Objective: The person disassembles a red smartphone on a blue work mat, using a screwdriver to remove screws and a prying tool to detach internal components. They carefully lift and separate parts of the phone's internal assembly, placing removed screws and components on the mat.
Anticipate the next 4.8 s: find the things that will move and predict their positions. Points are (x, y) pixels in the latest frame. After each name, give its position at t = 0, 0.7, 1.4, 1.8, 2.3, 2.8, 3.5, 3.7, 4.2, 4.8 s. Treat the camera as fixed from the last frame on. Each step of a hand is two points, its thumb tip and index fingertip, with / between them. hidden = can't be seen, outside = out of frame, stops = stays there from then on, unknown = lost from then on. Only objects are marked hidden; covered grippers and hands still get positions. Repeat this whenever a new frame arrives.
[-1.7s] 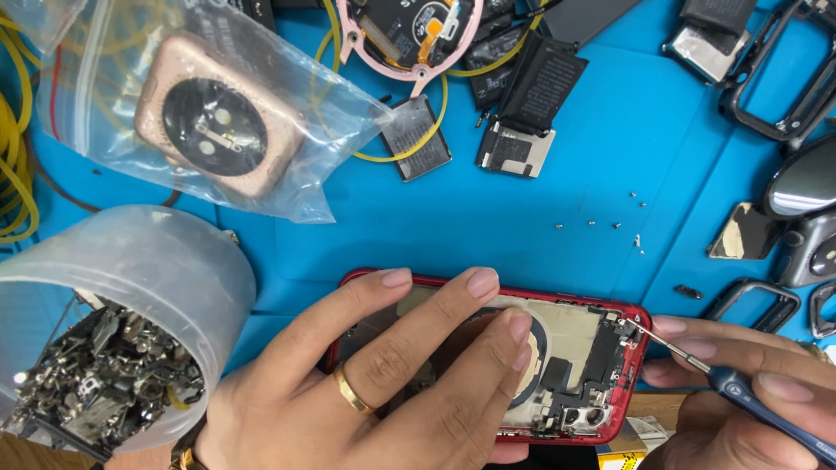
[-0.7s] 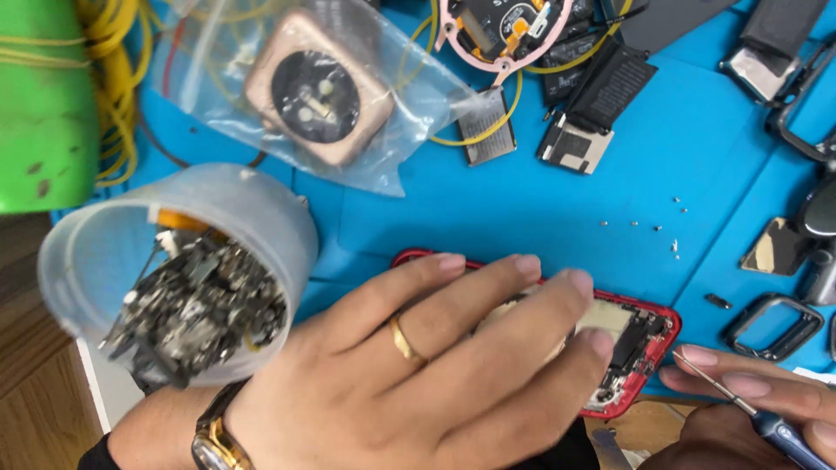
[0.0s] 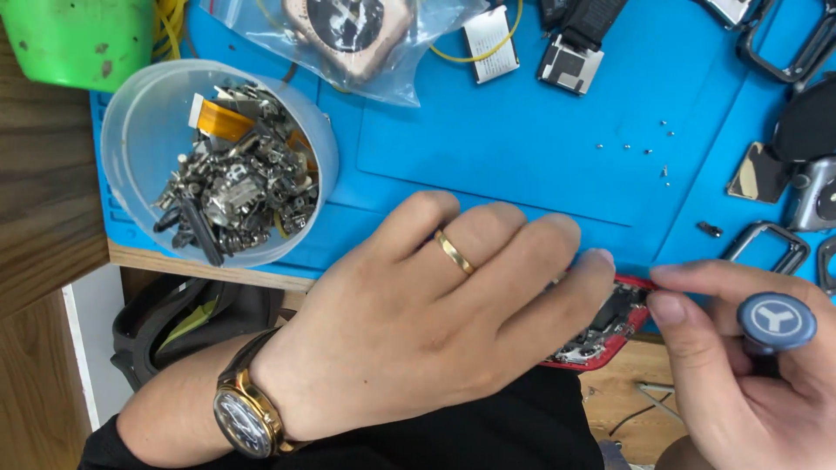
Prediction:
red smartphone housing: (529, 303) (529, 311) (547, 287) (570, 288) (566, 299) (567, 286) (566, 298) (566, 296) (569, 295) (583, 293)
blue-handled precision screwdriver: (771, 333) (786, 358) (774, 442) (695, 429) (699, 405) (722, 398) (751, 389) (751, 388) (743, 425) (755, 411)
left hand: (586, 281)/(592, 260) (598, 285)/(592, 252) (585, 297)/(607, 252) (617, 347)/(617, 246) (592, 321)/(596, 241) (590, 288)/(612, 238) (601, 314)/(616, 258) (606, 318)/(615, 257) (625, 383)/(623, 259) (630, 397)/(631, 258)
right hand: (656, 294)/(673, 273) (666, 293)/(675, 300) (756, 432)/(732, 396) (724, 447)/(699, 355) (688, 399)/(691, 311) unknown

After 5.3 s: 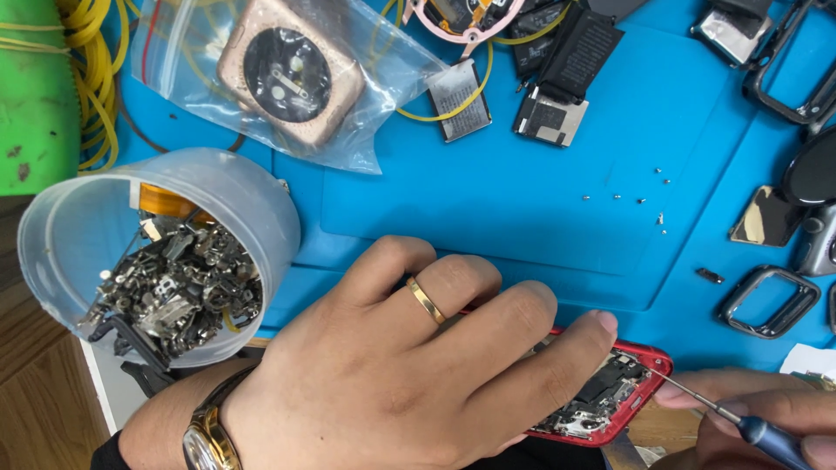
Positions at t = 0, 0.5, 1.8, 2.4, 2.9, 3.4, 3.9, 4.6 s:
red smartphone housing: (549, 368) (544, 366) (505, 362) (479, 347) (512, 362) (466, 413) outside outside
blue-handled precision screwdriver: (764, 435) (723, 436) hidden hidden hidden hidden (581, 438) outside
black flex cable assembly: (605, 385) (605, 385) (612, 357) (619, 358) (671, 387) (719, 415) (533, 341) (535, 289)
left hand: outside/(600, 326) (563, 462)/(591, 314) (531, 345)/(527, 317) (498, 319)/(491, 316) (522, 351)/(550, 302) (478, 463)/(502, 369) outside (572, 410)/(565, 328)
right hand: (780, 431)/(687, 402) (729, 458)/(676, 389) (604, 408)/(618, 374) (616, 406)/(633, 374) unknown

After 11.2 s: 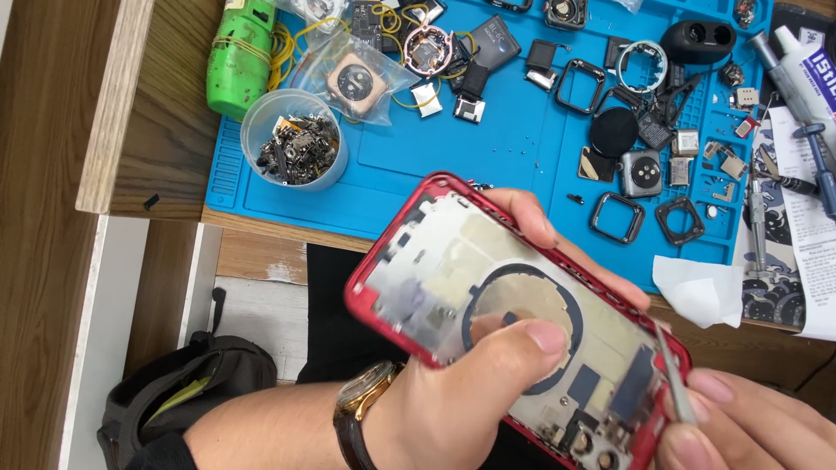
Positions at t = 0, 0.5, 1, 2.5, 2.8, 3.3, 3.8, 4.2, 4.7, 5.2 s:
red smartphone housing: (516, 326) (512, 327) (499, 317) (494, 308) (506, 323) (383, 340) (365, 297) (362, 288) (359, 290) (353, 276)
metal tweezers: (677, 385) (668, 385) (660, 384) outside (721, 421) (491, 387) (481, 323) (458, 323) (584, 219) (571, 195)
left hand: (554, 309)/(557, 251) (554, 318)/(592, 274) (546, 329)/(559, 248) (532, 309)/(552, 254) (554, 338)/(565, 285) (404, 339)/(434, 302) (375, 284)/(413, 263) (367, 271)/(409, 254) (362, 266)/(399, 255) (345, 251)/(387, 241)

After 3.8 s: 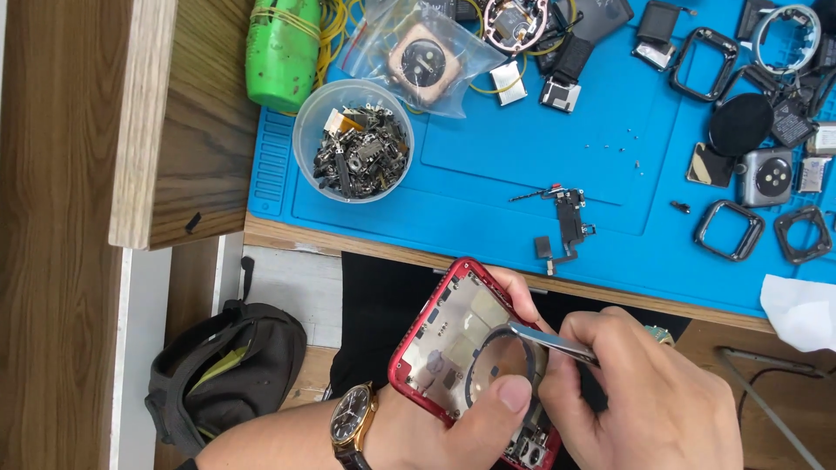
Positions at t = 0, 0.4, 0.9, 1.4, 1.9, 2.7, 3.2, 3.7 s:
red smartphone housing: (481, 366) (474, 351) (460, 342) (452, 324) (483, 341) (490, 331) (423, 310) (456, 314)
metal tweezers: (562, 345) (539, 346) (710, 240) (688, 205) (681, 406) (703, 341) (709, 242) hidden
left hand: (514, 373)/(524, 309) (500, 350)/(515, 295) (479, 329)/(494, 287) (455, 307)/(478, 269) (512, 359)/(533, 285) (508, 336)/(510, 269) (433, 319)/(474, 246) (481, 325)/(478, 254)
right hand: (551, 354)/(568, 346) (547, 343)/(556, 339) (657, 257)/(667, 259) (675, 207)/(672, 183) (572, 336)/(584, 324) (640, 302)/(655, 317) (657, 226)/(675, 217) (720, 312)/(720, 297)

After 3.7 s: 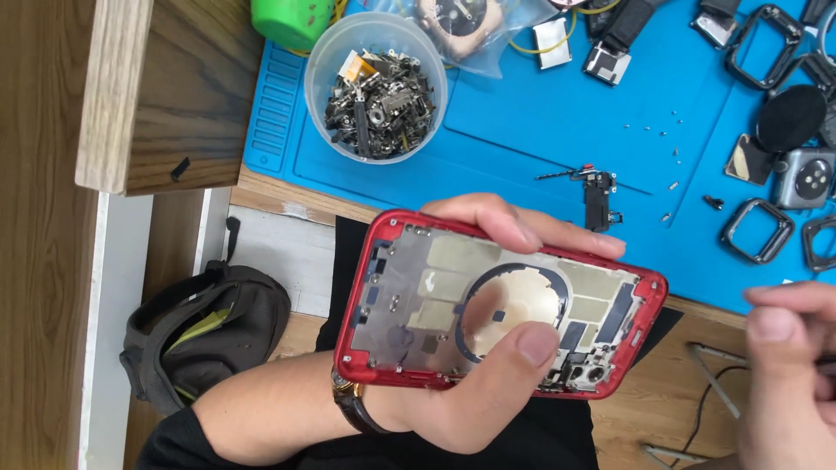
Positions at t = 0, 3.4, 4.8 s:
red smartphone housing: (503, 307) (713, 301) (698, 285)
black-handled screwdriver: hidden (802, 352) (789, 324)
left hand: (543, 325)/(528, 237) (568, 281)/(695, 265) (585, 299)/(677, 243)
right hand: (743, 317)/(740, 301) outside/(833, 347) (790, 353)/(789, 304)

